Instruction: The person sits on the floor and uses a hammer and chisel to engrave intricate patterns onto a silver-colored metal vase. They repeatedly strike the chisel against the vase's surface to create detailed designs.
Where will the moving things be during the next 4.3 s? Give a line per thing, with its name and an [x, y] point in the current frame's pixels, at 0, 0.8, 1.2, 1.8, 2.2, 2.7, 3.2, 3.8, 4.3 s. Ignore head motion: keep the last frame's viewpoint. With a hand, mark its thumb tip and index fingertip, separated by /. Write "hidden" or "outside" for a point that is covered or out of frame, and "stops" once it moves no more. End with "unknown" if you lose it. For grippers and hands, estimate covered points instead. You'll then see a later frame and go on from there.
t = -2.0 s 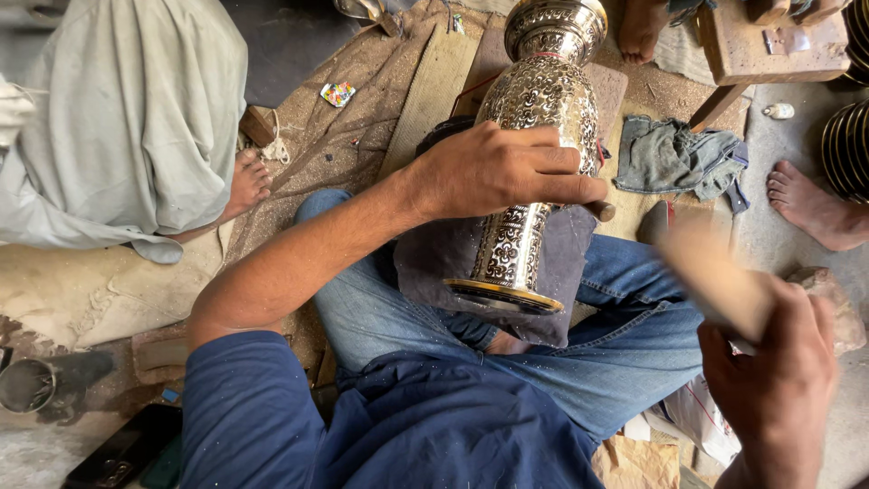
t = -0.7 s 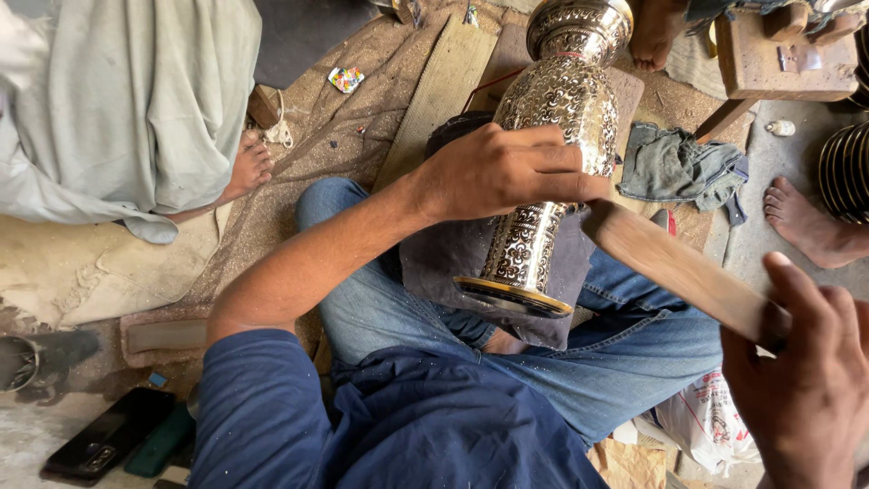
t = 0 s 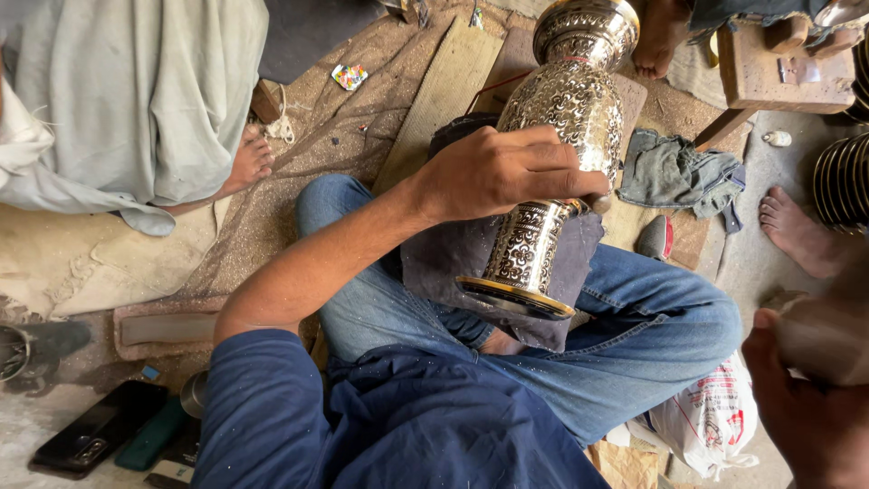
engraved silver metal vase: [558, 143] [558, 143] [558, 143] [534, 142] [555, 125] [778, 148] [713, 391] [684, 375] [592, 348]
small metal chisel with red band: [587, 202] [575, 199] [456, 25] [429, 126] [425, 103] [408, 88] [543, 74] [424, 141] [457, 87]
flat wooden mallet stick: [828, 333] [827, 301] [742, 270] [633, 305] [524, 339] [524, 339] [524, 339] [524, 339] hidden
gray-purple cloth cushion: [478, 244] [478, 244] [478, 244] [478, 244] [478, 244] [478, 244] [478, 244] [498, 183] [523, 131]
thin red cord: [500, 83] [500, 83] [500, 83] [500, 83] [500, 83] [500, 83] [560, 135] [554, 29] [554, 29]
low wooden plank stand: [566, 90] [566, 90] [566, 90] [566, 90] [566, 90] [566, 90] [566, 90] [554, 53] [577, 6]
left hand: [564, 195]/[607, 185] [560, 181]/[598, 181] [464, 41]/[453, 33] [441, 147]/[447, 128] [436, 111]/[437, 78] [431, 81]/[436, 90] [544, 105]/[539, 72] [447, 142]/[445, 150] [489, 91]/[482, 96]
right hand: [753, 326]/[801, 303] [742, 287]/[781, 249] [686, 317]/[738, 297] [494, 335]/[515, 295] [571, 286]/[596, 265] [569, 218]/[583, 187] [558, 209]/[569, 183] [559, 216]/[572, 190] [647, 282]/[677, 249]

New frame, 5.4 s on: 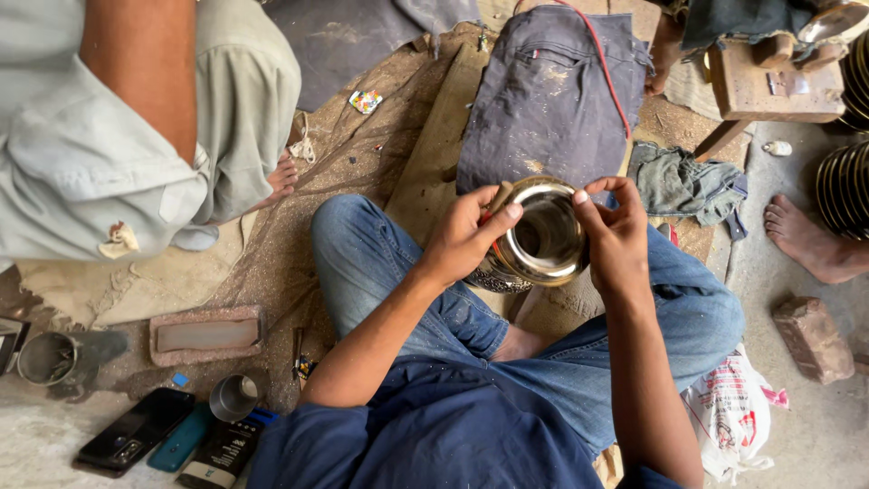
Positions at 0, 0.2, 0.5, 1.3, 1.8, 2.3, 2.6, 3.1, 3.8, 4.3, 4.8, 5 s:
small metal chisel with red band: [494, 205] [484, 200] [486, 197] [545, 244] [558, 261] hidden hidden hidden [566, 299] [563, 299] stops
flat wooden mallet stick: hidden hidden hidden [555, 255] [754, 312] [727, 326] [725, 344] [712, 351] [729, 380] [704, 350] [744, 361] [706, 365]
left hand: [515, 212]/[522, 212] [511, 200]/[512, 213] [510, 202]/[512, 213] [568, 267]/[554, 228] [572, 273]/[567, 255] [568, 276]/[573, 261] [568, 280]/[583, 269] [573, 287]/[588, 272] [569, 297]/[582, 280] [558, 292]/[571, 278] [558, 300]/[580, 281] [548, 299]/[576, 279]
right hand: [577, 196]/[588, 190] [572, 201]/[583, 194] [583, 196]/[594, 191] [527, 263]/[557, 250] [689, 316]/[702, 293] [734, 347]/[759, 326] [720, 355]/[749, 336] [716, 362]/[742, 356] [722, 370]/[749, 352] [716, 363]/[743, 365] [706, 380]/[740, 358] [696, 378]/[724, 364]

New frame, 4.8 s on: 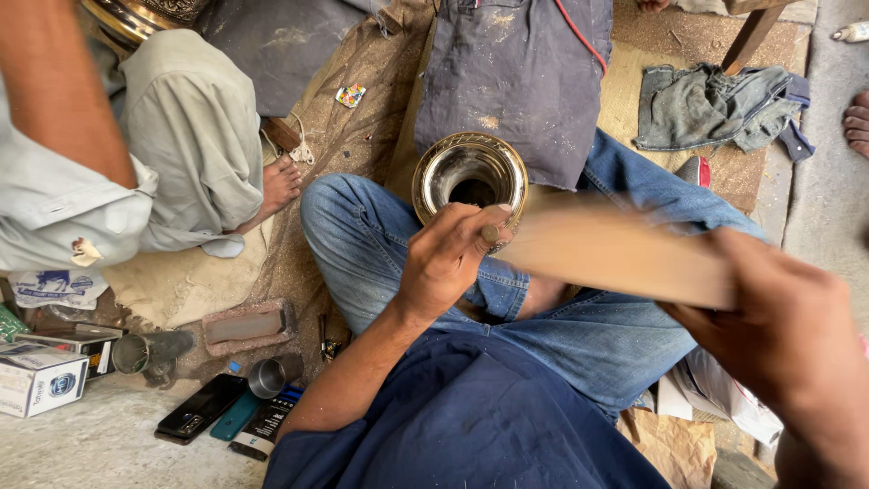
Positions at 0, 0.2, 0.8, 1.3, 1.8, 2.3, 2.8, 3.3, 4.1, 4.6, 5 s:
small metal chisel with red band: [490, 235] [490, 236] [489, 238] [488, 240] [483, 237] [478, 233] [454, 221] [430, 208] [485, 216] [477, 213] [472, 211]
flat wooden mallet stick: [645, 261] [610, 271] [618, 249] [601, 284] [619, 261] [674, 243] [626, 261] [681, 217] [675, 216] [670, 220] [662, 181]
left hand: [495, 236]/[501, 212] [493, 238]/[503, 212] [489, 236]/[493, 219] [483, 242]/[491, 216] [482, 237]/[486, 225] [481, 236]/[486, 212] [484, 238]/[487, 220] [467, 223]/[457, 202] [485, 223]/[483, 200] [479, 216]/[499, 206] [476, 222]/[468, 195]
right hand: [665, 293]/[698, 263] [656, 293]/[680, 272] [685, 267]/[713, 266] [650, 299]/[660, 264] [662, 281]/[687, 268] [655, 283]/[679, 230] [669, 286]/[687, 257] [679, 260]/[720, 233] [706, 243]/[747, 209] [711, 238]/[736, 216] [704, 224]/[736, 178]

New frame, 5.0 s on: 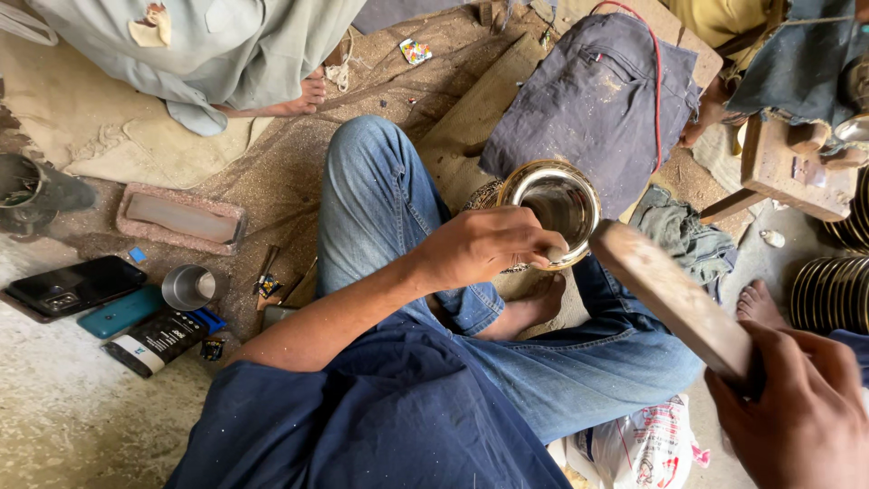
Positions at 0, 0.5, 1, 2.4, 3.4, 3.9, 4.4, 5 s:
small metal chisel with red band: [550, 255] [561, 261] [543, 231] [542, 230] [554, 263] [546, 245] [544, 258] [529, 262]
flat wooden mallet stick: [686, 312] [695, 326] [749, 322] [732, 327] [733, 374] [708, 344] [741, 437] [643, 368]
left hand: [543, 266]/[560, 242] [548, 270]/[580, 254] [544, 258]/[567, 232] [541, 256]/[567, 232] [536, 274]/[568, 259] [529, 264]/[564, 243] [526, 265]/[560, 248] [521, 266]/[551, 255]
right hand: [703, 360]/[742, 340] [692, 365]/[742, 339] [699, 366]/[753, 352] [713, 375]/[760, 359] [693, 393]/[734, 389] [700, 408]/[740, 395] [666, 407]/[707, 392] [667, 434]/[702, 411]

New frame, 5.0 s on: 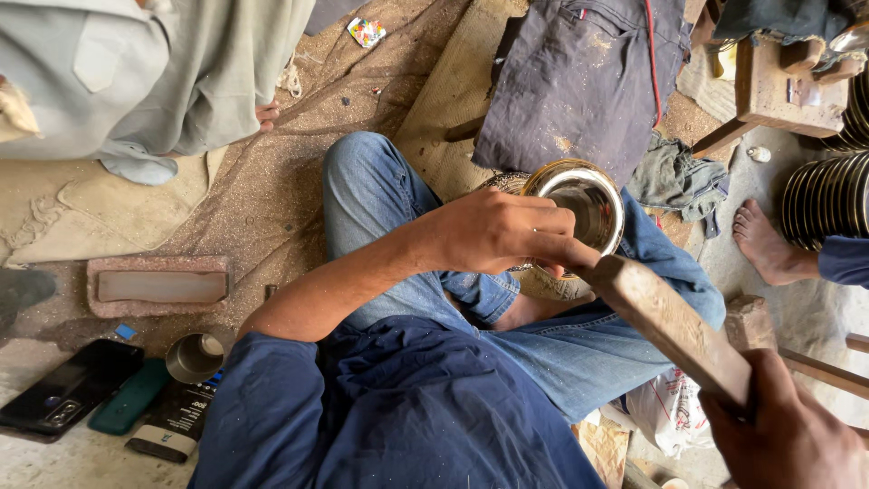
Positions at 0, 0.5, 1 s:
small metal chisel with red band: [570, 266] [571, 240] [562, 258]
flat wooden mallet stick: [679, 333] [817, 387] [715, 332]
left hand: [557, 268]/[598, 259] [554, 264]/[591, 236] [549, 271]/[592, 252]
right hand: [713, 394]/[746, 367] [769, 352]/[780, 341] [706, 365]/[745, 338]

